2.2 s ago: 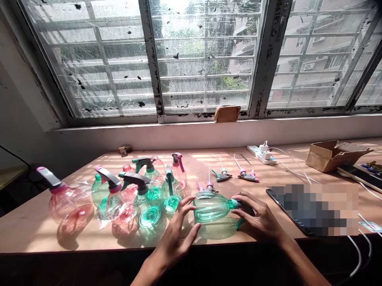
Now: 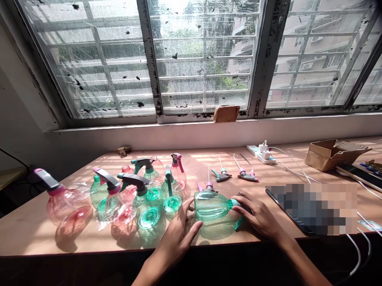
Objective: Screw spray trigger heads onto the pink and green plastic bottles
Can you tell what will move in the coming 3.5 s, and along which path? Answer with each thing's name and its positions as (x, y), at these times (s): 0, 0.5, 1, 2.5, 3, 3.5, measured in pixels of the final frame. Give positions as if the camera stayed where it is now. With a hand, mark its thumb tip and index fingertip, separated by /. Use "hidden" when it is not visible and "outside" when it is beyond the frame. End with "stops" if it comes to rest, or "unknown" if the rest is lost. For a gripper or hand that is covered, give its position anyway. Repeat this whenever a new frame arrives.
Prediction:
green spray bottle with teal trigger: (214, 207) (214, 207) (213, 211) (210, 214) (211, 215) (210, 210)
left hand: (198, 223)/(194, 198) (198, 227)/(191, 197) (197, 224)/(193, 197) (194, 217)/(192, 196) (199, 227)/(194, 199) (203, 231)/(194, 204)
right hand: (235, 207)/(229, 202) (235, 207)/(229, 202) (234, 209)/(228, 205) (239, 219)/(234, 214) (238, 214)/(233, 217) (240, 207)/(235, 208)

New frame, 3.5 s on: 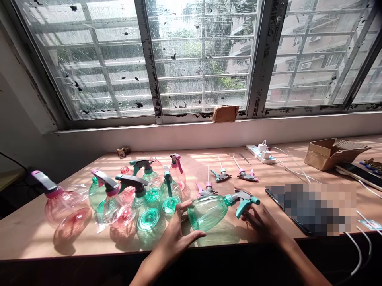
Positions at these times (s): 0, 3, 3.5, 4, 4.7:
green spray bottle with teal trigger: (210, 211) (192, 210) (185, 198) stops
clear pink plastic bottle: (157, 170) hidden (153, 173) (178, 187) (224, 212)
left hand: (203, 232)/(194, 205) (203, 221)/(185, 193) (201, 235)/(212, 226) (212, 238)/(219, 222) (213, 233)/(207, 203)

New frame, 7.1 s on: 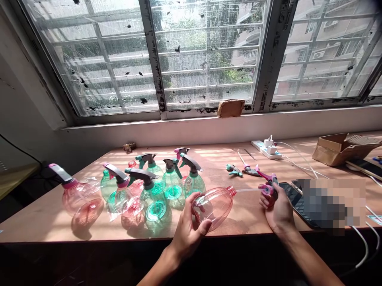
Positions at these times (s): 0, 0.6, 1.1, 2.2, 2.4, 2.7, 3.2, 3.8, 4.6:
clear pink plastic bottle: (214, 208) (224, 213) (224, 214) (225, 208) stops
pink and grey spray trigger head: (269, 191) (243, 186) stops
left hand: (208, 220)/(199, 195) (224, 241)/(214, 199) (224, 242)/(215, 204) (222, 231)/(215, 199) (222, 232)/(213, 198) (220, 235)/(209, 193) (221, 230)/(212, 195) (220, 226)/(210, 195) (221, 233)/(211, 195)
right hand: (271, 182)/(265, 187) (244, 186)/(240, 191) (246, 187)/(240, 192) (245, 188)/(243, 201) (244, 189)/(242, 200) (242, 191)/(240, 198) (243, 189)/(241, 195) stops

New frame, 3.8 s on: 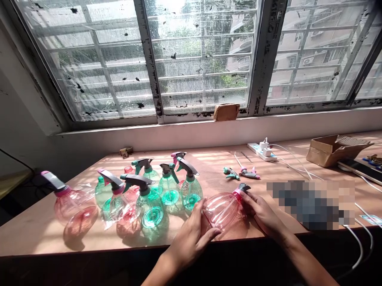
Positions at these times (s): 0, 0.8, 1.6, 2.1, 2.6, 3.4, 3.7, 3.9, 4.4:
left hand: (217, 231)/(207, 200) (219, 239)/(208, 200) (221, 240)/(214, 202) (217, 237)/(214, 204) (221, 243)/(209, 199) (222, 248)/(211, 202) (220, 240)/(215, 203) (215, 237)/(211, 201) (218, 237)/(212, 201)

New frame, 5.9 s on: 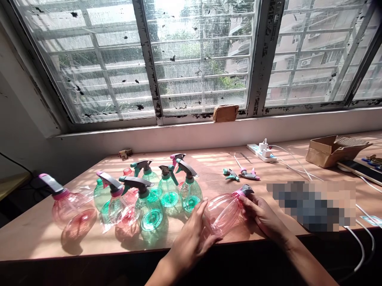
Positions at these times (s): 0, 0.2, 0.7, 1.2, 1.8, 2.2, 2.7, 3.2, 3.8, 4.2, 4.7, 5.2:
clear pink plastic bottle: (223, 214) (223, 214) (224, 213) (223, 213) (223, 213) (223, 215) (222, 216) (223, 217) (222, 216) (221, 216) (218, 213) (213, 212)
pink and grey spray trigger head: (245, 191) (245, 191) (245, 190) (246, 191) (245, 190) (245, 190) (246, 192) (246, 192) (246, 192) (246, 192) (241, 193) (242, 203)
left hand: (218, 237)/(208, 201) (220, 241)/(209, 202) (220, 239)/(209, 202) (214, 231)/(207, 202) (217, 236)/(207, 201) (214, 230)/(207, 203) (217, 240)/(209, 204) (218, 241)/(206, 202) (221, 244)/(207, 200) (219, 241)/(207, 202) (213, 233)/(203, 201) (199, 219)/(194, 196)
right hand: (240, 197)/(239, 201) (239, 197)/(239, 203) (240, 197)/(240, 203) (240, 197)/(239, 202) (241, 197)/(241, 203) (241, 195)/(237, 201) (240, 196)/(236, 199) (241, 197)/(235, 199) (240, 197)/(239, 204) (241, 198)/(241, 205) (239, 197)/(238, 199) (237, 203)/(232, 194)

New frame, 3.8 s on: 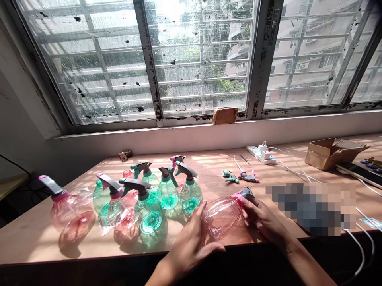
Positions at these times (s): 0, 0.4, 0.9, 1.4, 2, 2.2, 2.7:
clear pink plastic bottle: (222, 218) (221, 218) (218, 215) (212, 214) (214, 217) (216, 218) (222, 224)
pink and grey spray trigger head: (246, 195) (246, 194) (241, 195) (241, 205) (240, 207) (241, 208) (246, 208)
left hand: (221, 247)/(207, 202) (218, 244)/(206, 204) (213, 236)/(202, 203) (198, 221)/(193, 198) (204, 230)/(197, 202) (209, 240)/(200, 204) (219, 255)/(209, 211)
right hand: (240, 199)/(239, 206) (240, 200)/(240, 208) (239, 199)/(238, 202) (237, 205)/(232, 196) (240, 201)/(241, 213) (241, 199)/(244, 215) (243, 195)/(248, 213)

